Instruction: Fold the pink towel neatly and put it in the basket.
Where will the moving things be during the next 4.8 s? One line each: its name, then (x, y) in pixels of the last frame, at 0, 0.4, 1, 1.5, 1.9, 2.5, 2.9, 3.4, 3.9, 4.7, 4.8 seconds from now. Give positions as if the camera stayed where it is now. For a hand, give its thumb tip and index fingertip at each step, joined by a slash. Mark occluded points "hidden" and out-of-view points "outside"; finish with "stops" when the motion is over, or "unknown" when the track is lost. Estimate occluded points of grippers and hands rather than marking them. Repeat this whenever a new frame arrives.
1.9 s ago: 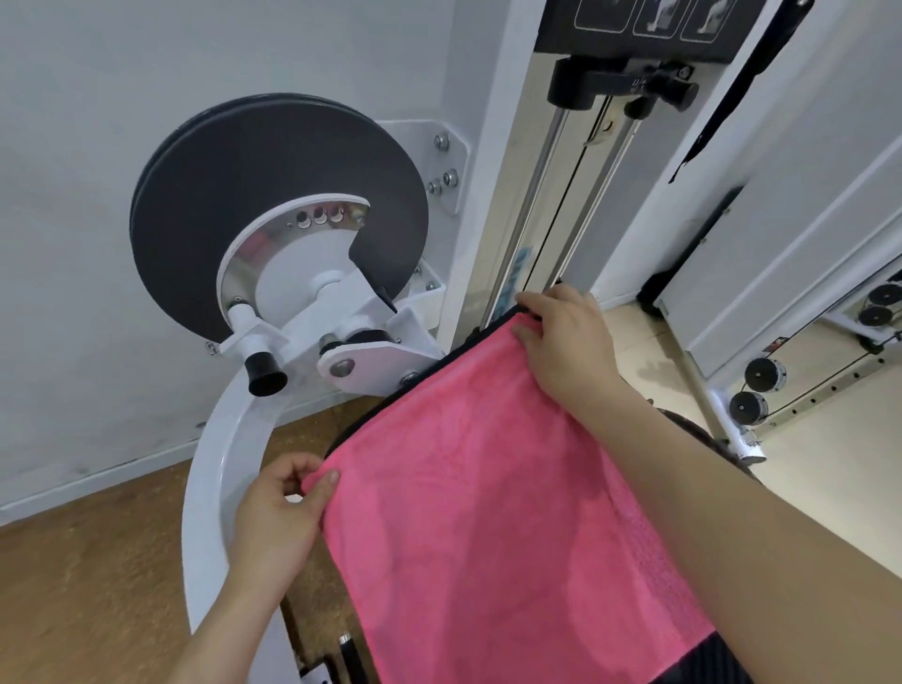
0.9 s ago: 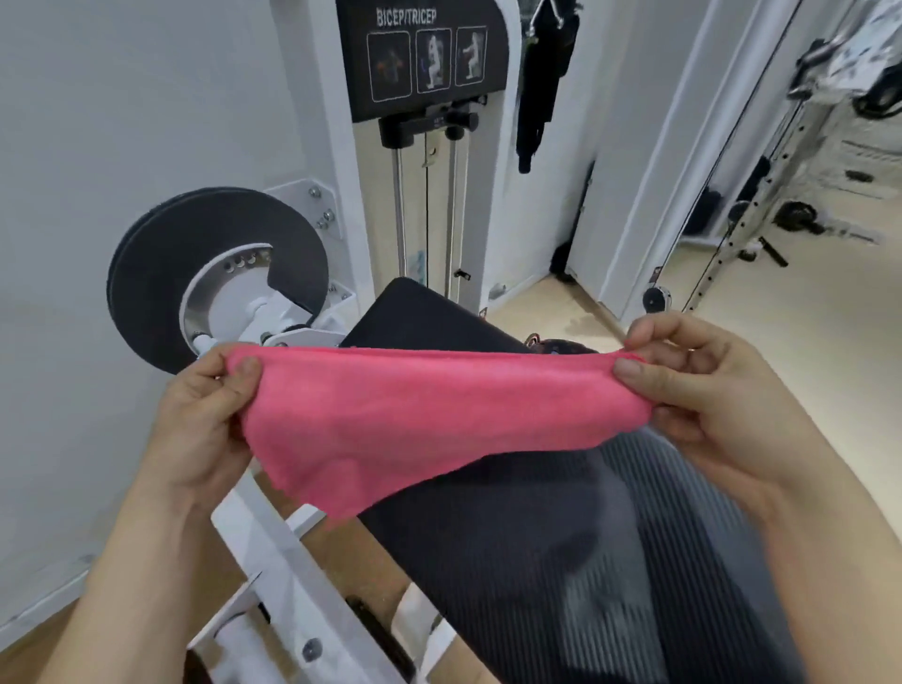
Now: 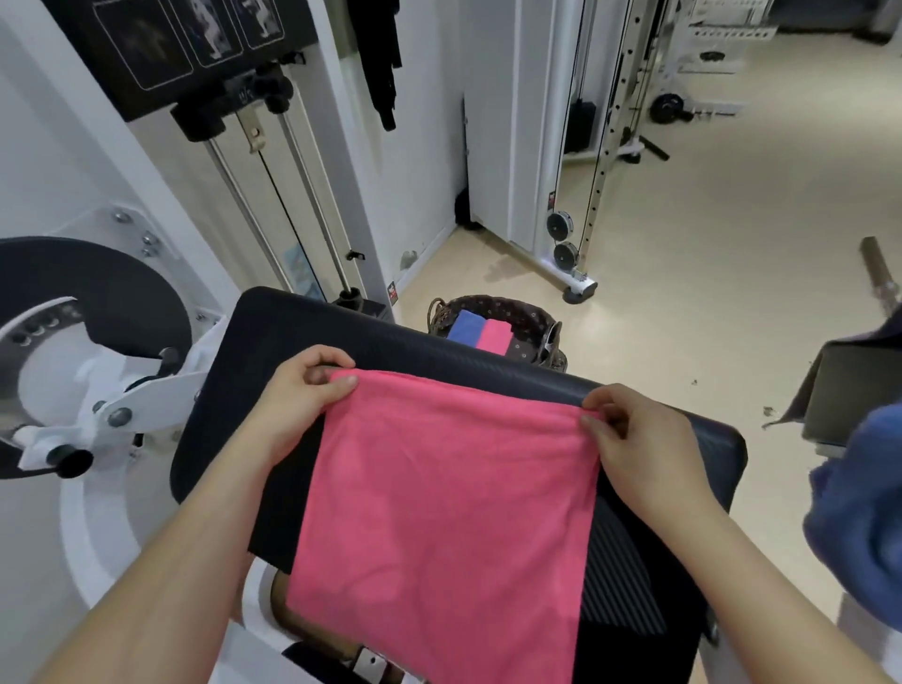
pink towel: (451, 522) (449, 510) (447, 474) (451, 475) (450, 473) (441, 477) (445, 480) (439, 465) (442, 464) (454, 455) (455, 455)
left hand: (357, 381)/(355, 369) (360, 388)/(353, 372) (374, 314)/(374, 310) (306, 493)/(305, 480) (300, 531)/(305, 533) (280, 509)/(276, 502) (307, 487)/(295, 477) (551, 588)/(544, 577) (552, 599)/(556, 590) (322, 578)/(343, 541) (324, 581)/(342, 539)
right hand: (586, 416)/(578, 411) (594, 412)/(582, 413) (601, 387)/(574, 379) (526, 550)/(556, 571) (521, 659)/outside (517, 651)/outside (535, 625)/(550, 668) (575, 404)/(595, 403) (605, 379)/(612, 383) (467, 676)/(450, 622) (480, 680)/(454, 626)

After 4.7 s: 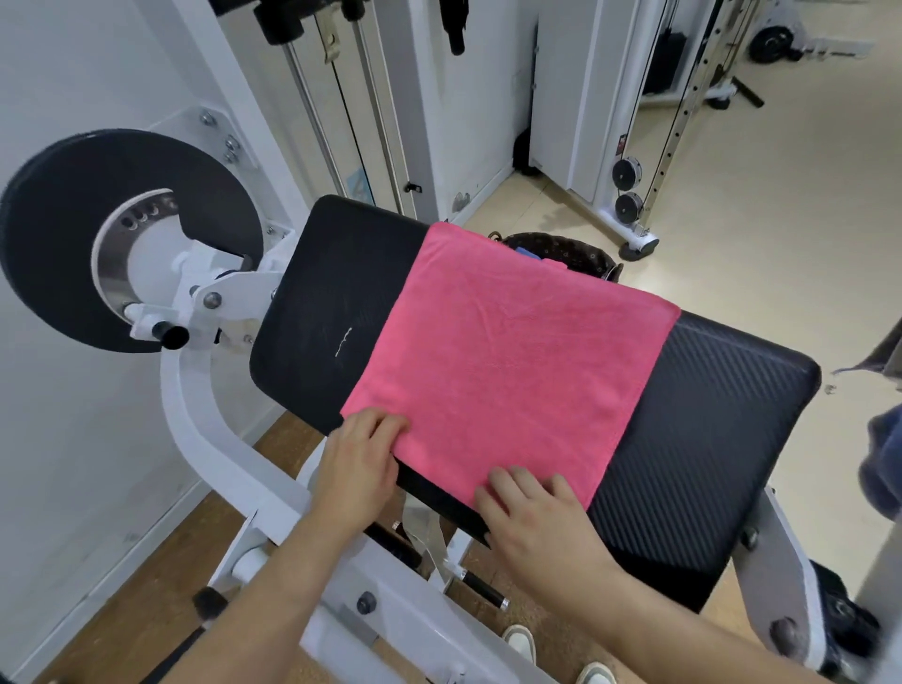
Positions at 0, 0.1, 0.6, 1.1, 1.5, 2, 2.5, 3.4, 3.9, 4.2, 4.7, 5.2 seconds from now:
pink towel: (510, 364) (511, 364) (511, 367) (513, 357) (513, 332) (517, 322) (524, 323) (509, 155) (527, 353) stops
left hand: (382, 457)/(402, 429) (382, 461)/(400, 428) (375, 440)/(402, 412) (371, 428)/(381, 426) (390, 268)/(400, 266) (430, 225)/(426, 225) (440, 229)/(442, 221) (369, 253)/(369, 223) (483, 506)/(503, 484) (557, 482)/(541, 462) (538, 484)/(536, 480) (451, 413)/(435, 398)
right hand: (507, 549)/(495, 505) (519, 554)/(499, 508) (517, 537)/(496, 498) (538, 456)/(510, 437) (623, 333)/(608, 312) (648, 285)/(639, 293) (644, 291)/(647, 301) (665, 124)/(651, 122) (625, 265)/(612, 253) (624, 264)/(623, 263) (655, 278)/(644, 264) (513, 420)/(517, 358)

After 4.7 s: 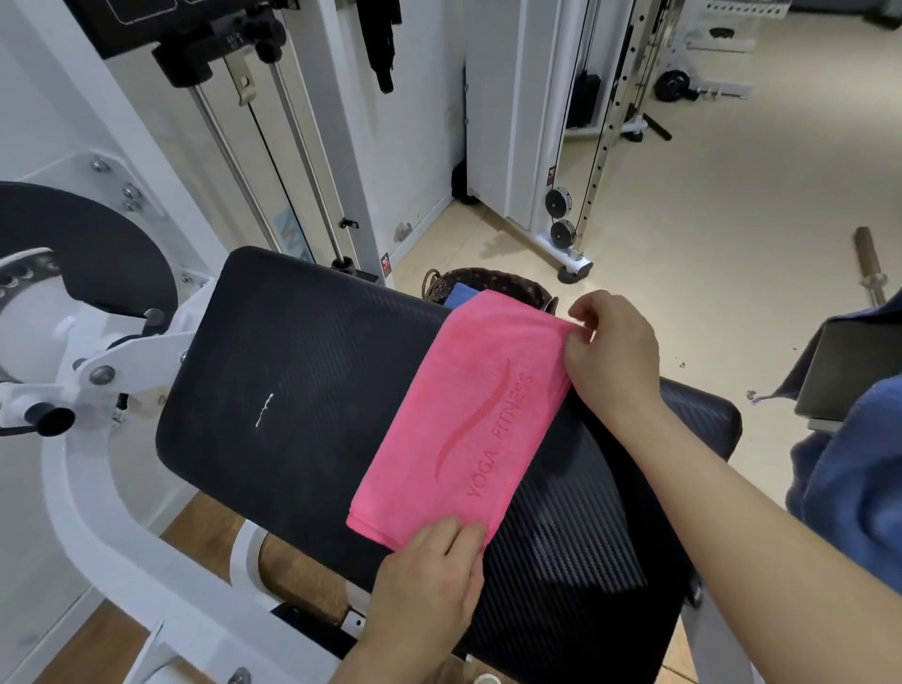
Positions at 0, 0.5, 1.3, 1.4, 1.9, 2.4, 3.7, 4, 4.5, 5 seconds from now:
pink towel: (465, 419) (466, 414) (471, 417) (471, 416) (452, 468) (446, 447) (447, 447) (456, 447) (461, 408) (453, 417)
left hand: (480, 560)/(479, 554) (386, 486)/(367, 471) (366, 557)/(384, 501) (362, 578)/(387, 501) (381, 602)/(420, 594) (417, 386)/(421, 385) (416, 382)/(417, 376) (434, 427)/(431, 398) (486, 440)/(470, 386) (391, 453)/(431, 417)
right hand: (582, 331)/(571, 316) (452, 488)/(453, 419) (428, 554)/(421, 516) (423, 552)/(420, 520) (444, 605)/(418, 598) (485, 396)/(483, 378) (465, 375)/(471, 347) (444, 381)/(462, 389) (502, 369)/(515, 335) (467, 422)/(476, 368)

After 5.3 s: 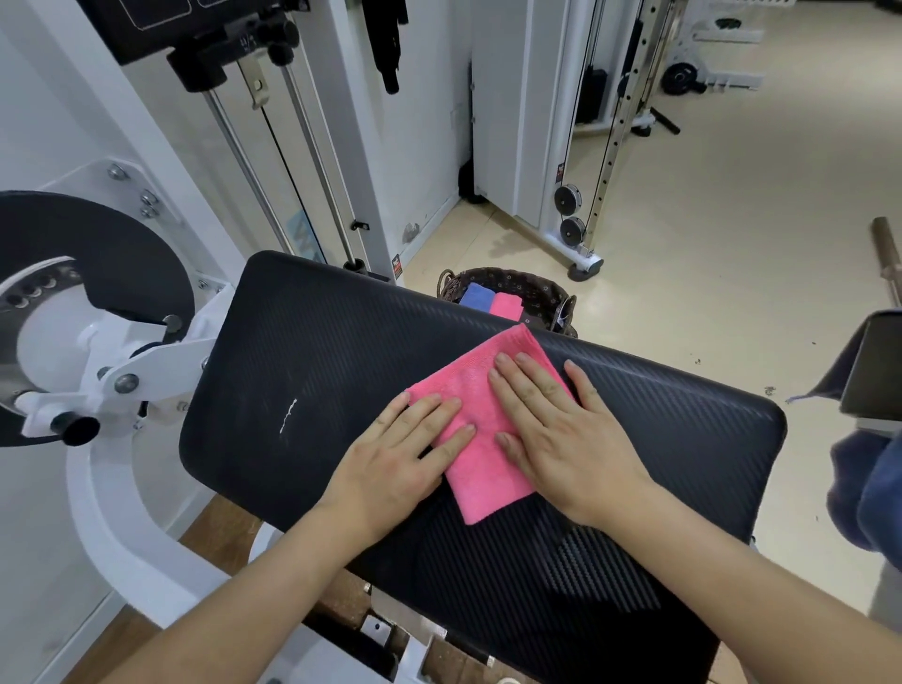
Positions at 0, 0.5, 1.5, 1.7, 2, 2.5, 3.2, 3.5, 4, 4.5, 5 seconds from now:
pink towel: (486, 420) (492, 509) (490, 503) (492, 500) (494, 504) (487, 546) outside outside hidden outside outside
left hand: (443, 453)/(463, 421) (510, 603)/(500, 584) (458, 484)/(450, 485) (461, 478)/(452, 450) (461, 493)/(446, 479) (444, 492)/(465, 503) (763, 632)/(744, 590) outside unknown
right hand: (504, 431)/(502, 375) (539, 600)/(517, 535) (525, 486)/(539, 464) (527, 487)/(536, 442) (518, 479)/(528, 443) (528, 510)/(539, 501) (831, 644)/(693, 537) outside unknown

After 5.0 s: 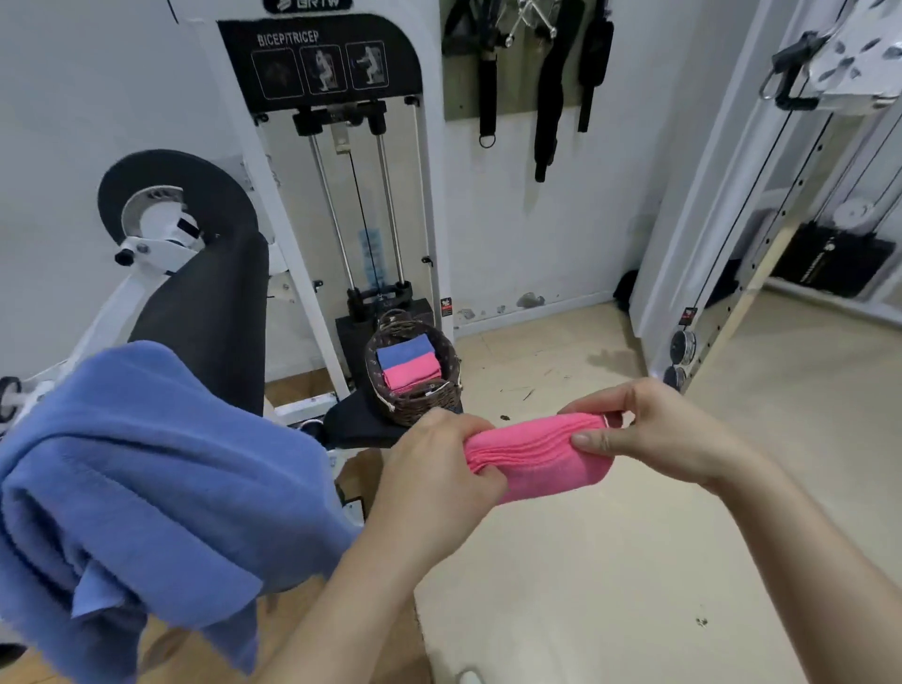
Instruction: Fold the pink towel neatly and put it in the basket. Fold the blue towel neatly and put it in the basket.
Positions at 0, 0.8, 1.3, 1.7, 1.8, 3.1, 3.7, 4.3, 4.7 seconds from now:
pink towel: (540, 456) (424, 334) (416, 376) (420, 385) (421, 388) (420, 396) (421, 384) stops
left hand: (487, 462)/(505, 433) (401, 338)/(400, 335) (397, 381)/(398, 371) (395, 384)/(395, 381) (394, 389)/(393, 379) (397, 403)/(407, 385) (398, 394)/(400, 398) (411, 305)/(418, 298) (365, 421)/(371, 394)
right hand: (565, 441)/(554, 421) (452, 333)/(451, 313) (428, 363)/(423, 366) (433, 372)/(424, 375) (434, 376)/(428, 376) (431, 377)/(422, 385) (441, 380)/(432, 387) (426, 299)/(416, 297) (402, 340)/(380, 352)

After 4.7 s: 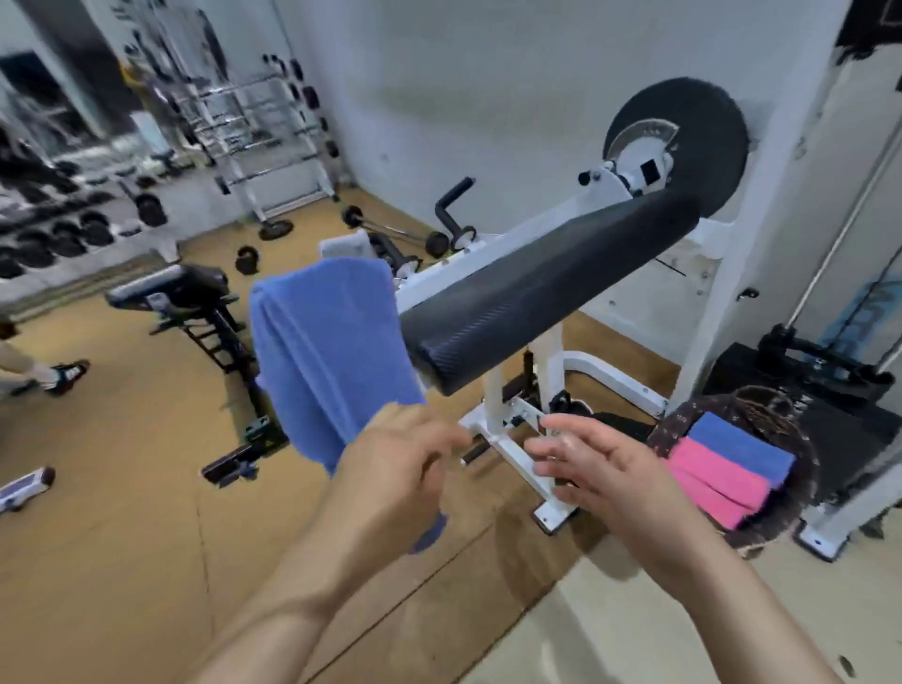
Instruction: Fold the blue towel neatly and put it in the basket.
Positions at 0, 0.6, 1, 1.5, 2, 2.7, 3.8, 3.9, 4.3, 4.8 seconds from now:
blue towel: (335, 360) (309, 367) (199, 415) outside (23, 393) (288, 258) (449, 244) (454, 255) (497, 235) (544, 246)
left hand: (431, 455)/(470, 442) (275, 357)/(263, 283) (102, 424)/(152, 426) outside (52, 331)/(74, 362) (265, 229)/(276, 225) (512, 148)/(521, 153) (526, 157)/(537, 162) (595, 168)/(606, 167) (666, 181)/(681, 169)
right hand: (556, 434)/(537, 419) (322, 392)/(360, 356) (284, 445)/(268, 436) outside (38, 342)/(35, 315) (347, 179)/(348, 178) (464, 232)/(453, 234) (469, 245)/(461, 246) (522, 206)/(501, 220) (558, 258)/(524, 258)

